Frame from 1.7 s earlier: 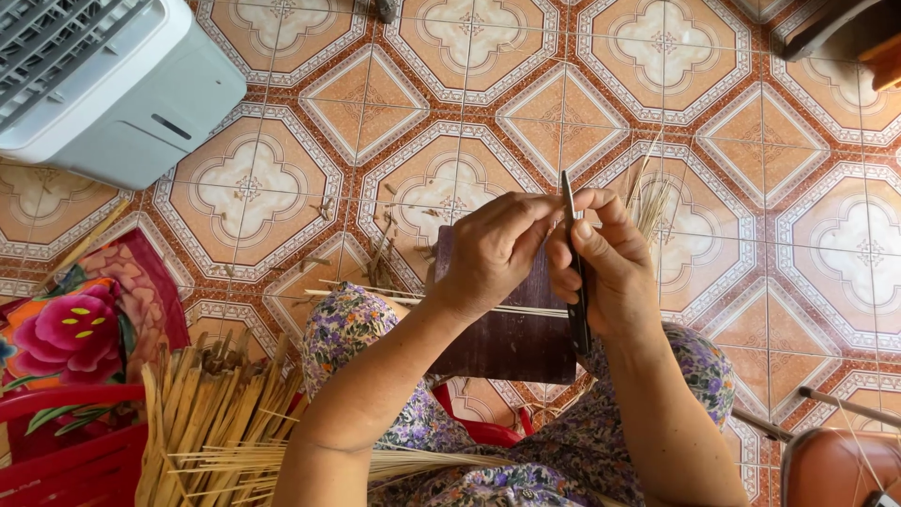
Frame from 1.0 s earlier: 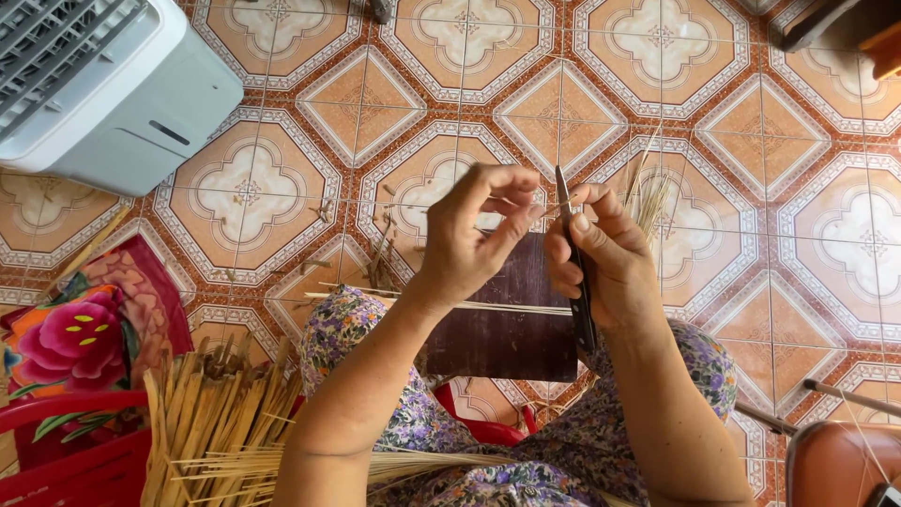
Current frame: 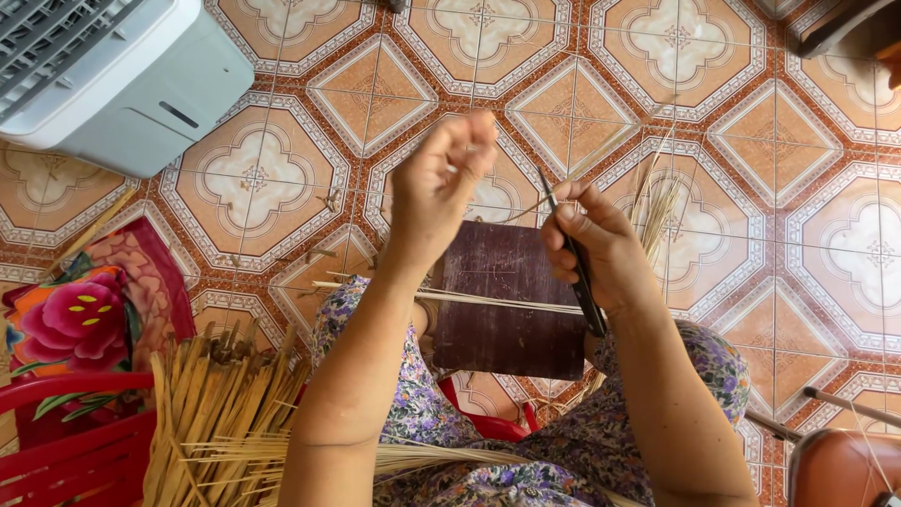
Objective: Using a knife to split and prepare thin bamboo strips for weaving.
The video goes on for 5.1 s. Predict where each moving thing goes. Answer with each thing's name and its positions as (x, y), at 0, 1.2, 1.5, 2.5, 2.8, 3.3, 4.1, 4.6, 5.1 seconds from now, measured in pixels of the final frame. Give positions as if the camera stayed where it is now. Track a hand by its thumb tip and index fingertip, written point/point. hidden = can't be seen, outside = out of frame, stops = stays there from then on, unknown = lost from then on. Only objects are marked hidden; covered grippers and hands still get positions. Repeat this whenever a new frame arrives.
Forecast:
black-handled knife: (572, 253) (579, 261) (573, 258) (633, 229) (622, 235) (586, 257) (574, 257) (565, 260) (580, 258)
thin bamboo strip: (563, 186) (567, 177) (543, 172) (609, 170) (601, 180) (551, 157) (537, 159) (487, 137) (386, 92)
left hand: (481, 146)/(479, 119) (569, 188)/(563, 170) (547, 177)/(548, 172) (583, 218)/(591, 178) (586, 194)/(595, 176) (555, 166)/(552, 171) (546, 170)/(552, 158) (512, 136)/(517, 134) (384, 82)/(401, 78)
right hand: (567, 207)/(559, 200) (566, 203)/(561, 192) (558, 201)/(556, 186) (642, 180)/(629, 168) (628, 184)/(616, 174) (568, 201)/(560, 192) (552, 206)/(545, 200) (541, 208)/(537, 201) (554, 206)/(552, 201)

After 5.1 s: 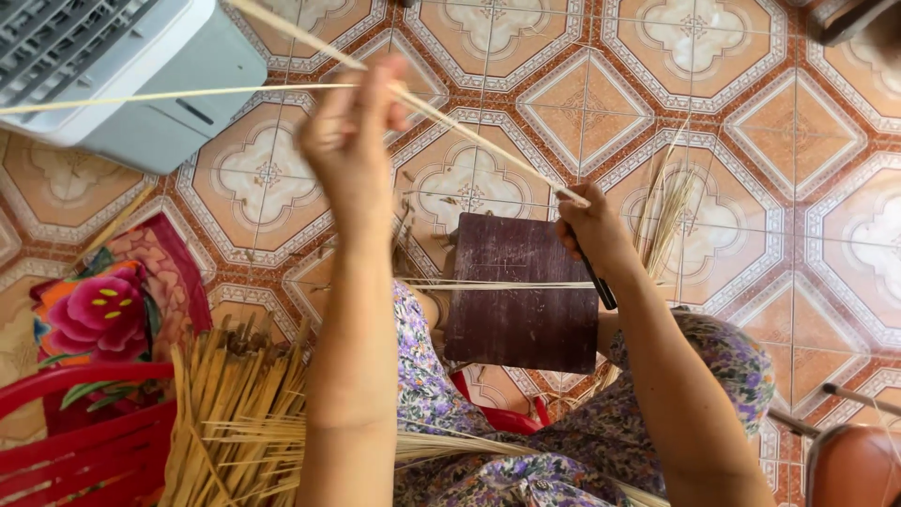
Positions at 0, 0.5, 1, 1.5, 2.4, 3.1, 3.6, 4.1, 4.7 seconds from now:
black-handled knife: (586, 256) (675, 217) hidden hidden (691, 185) hidden hidden (659, 297) (591, 229)
thin bamboo strip: (394, 90) (353, 90) (478, 119) (486, 126) (585, 147) (511, 129) (503, 130) (465, 109) (579, 207)
left hand: (391, 79)/(409, 76) (353, 79)/(362, 70) (484, 111)/(493, 116) (505, 127)/(511, 128) (569, 200)/(566, 201) (514, 127)/(518, 103) (503, 113)/(495, 94) (474, 102)/(422, 58) (568, 207)/(578, 191)
right hand: (560, 204)/(559, 199) (672, 175)/(661, 167) (797, 383)/(778, 389) unknown

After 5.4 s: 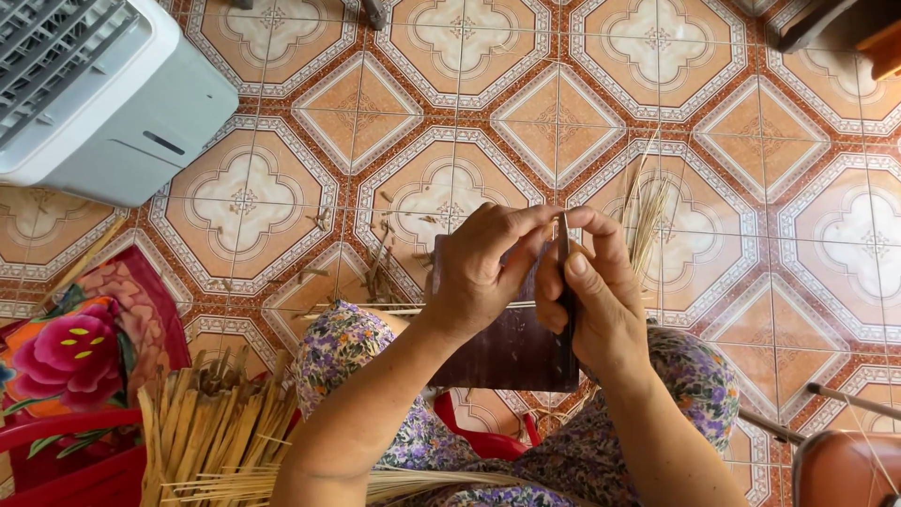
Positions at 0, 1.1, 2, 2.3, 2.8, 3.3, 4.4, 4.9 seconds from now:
black-handled knife: (566, 293) (562, 296) (563, 286) (580, 281) (574, 275) (568, 273) (557, 269) (559, 264)
thin bamboo strip: (558, 215) (552, 223) (556, 225) (566, 218) (559, 213) (555, 211) (549, 204) (552, 197)
left hand: (545, 234)/(555, 205) (544, 238)/(549, 208) (541, 228)/(545, 214) (548, 232)/(558, 212) (542, 229)/(550, 212) (538, 232)/(546, 211) (534, 218)/(535, 215) (534, 213)/(546, 195)
right hand: (577, 259)/(570, 223) (565, 255)/(566, 224) (573, 237)/(565, 219) (592, 232)/(586, 210) (582, 226)/(577, 209) (568, 221)/(563, 207) (558, 214)/(551, 205) (558, 211)/(553, 203)

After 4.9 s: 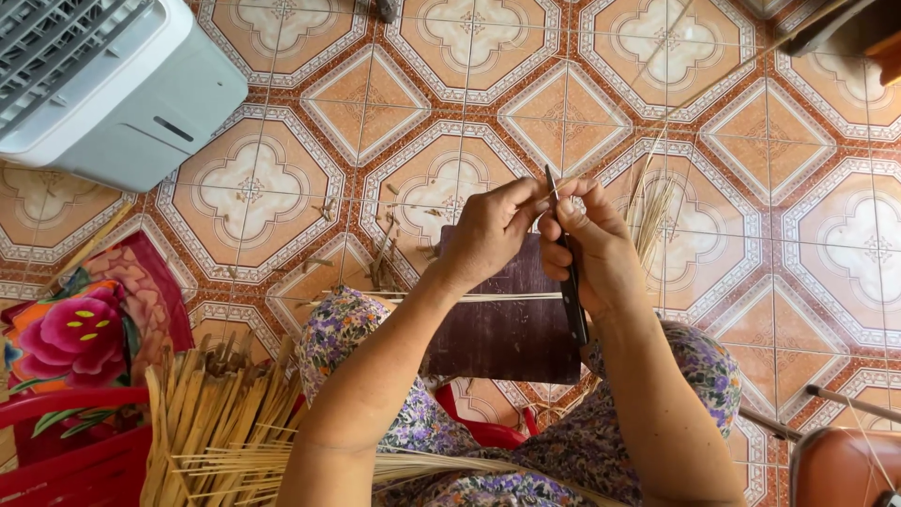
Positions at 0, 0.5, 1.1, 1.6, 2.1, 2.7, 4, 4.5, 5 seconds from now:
black-handled knife: (566, 256) (568, 250) (557, 257) (552, 259) (556, 263) (568, 215) (861, 242) hidden hidden
thin bamboo strip: (560, 189) (575, 188) (501, 142) (436, 110) (398, 104) (278, 96) (256, 102) hidden hidden
left hand: (542, 205)/(554, 187) (529, 192)/(533, 153) (503, 147)/(511, 152) (432, 117)/(447, 119) (387, 101)/(404, 96) (242, 87)/(250, 77) (260, 98)/(267, 87) unknown
right hand: (567, 202)/(561, 195) (568, 196)/(562, 185) (533, 198)/(528, 193) (520, 201)/(516, 197) (521, 204)/(518, 197) (551, 223)/(558, 199) (839, 234)/(824, 261) (769, 493)/(752, 461) outside

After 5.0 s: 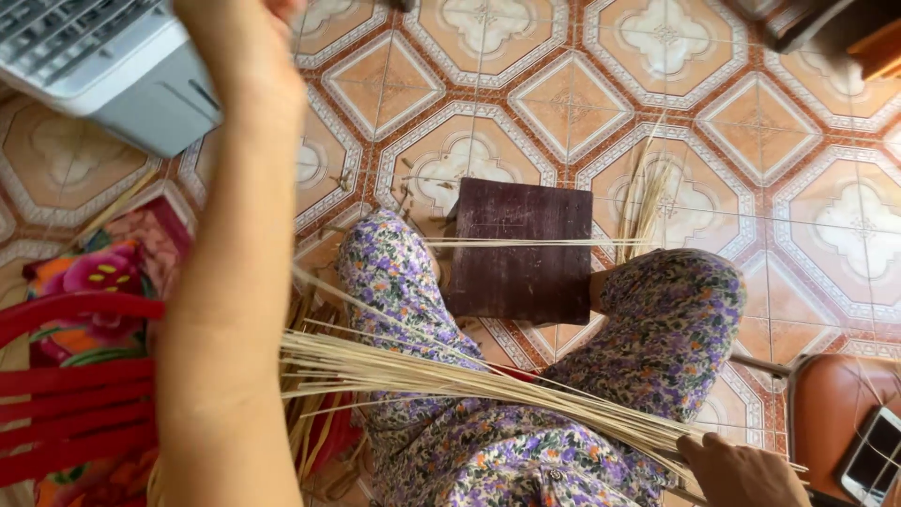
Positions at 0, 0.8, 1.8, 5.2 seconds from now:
thin bamboo strip: hidden (567, 102) (595, 136) (516, 98)
left hand: outside (557, 97)/(559, 103) (601, 113)/(604, 122) (503, 3)/(497, 9)
right hand: (702, 466)/(695, 449) (728, 186)/(732, 145) (794, 127)/(795, 125) unknown

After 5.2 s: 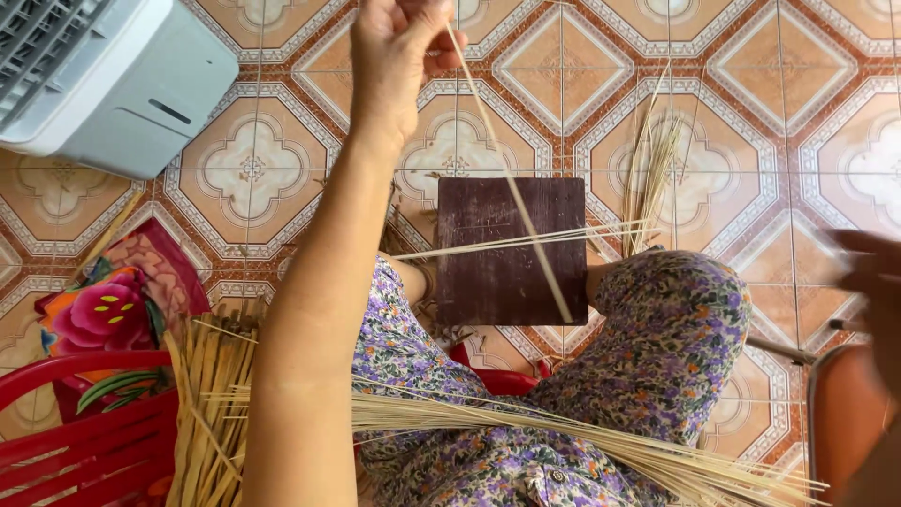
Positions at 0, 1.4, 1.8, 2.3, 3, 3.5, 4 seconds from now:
black-handled knife: hidden (622, 240) (693, 220) (608, 217) (536, 171) (531, 174) (528, 172)
thin bamboo strip: (479, 106) (585, 211) (531, 184) (443, 81) (521, 101) stops
left hand: (447, 0)/(444, 6) (589, 347)/(621, 345) (396, 203)/(414, 178) (409, 91)/(407, 60) (506, 127)/(526, 85) (511, 132)/(525, 88) (514, 141)/(525, 90)

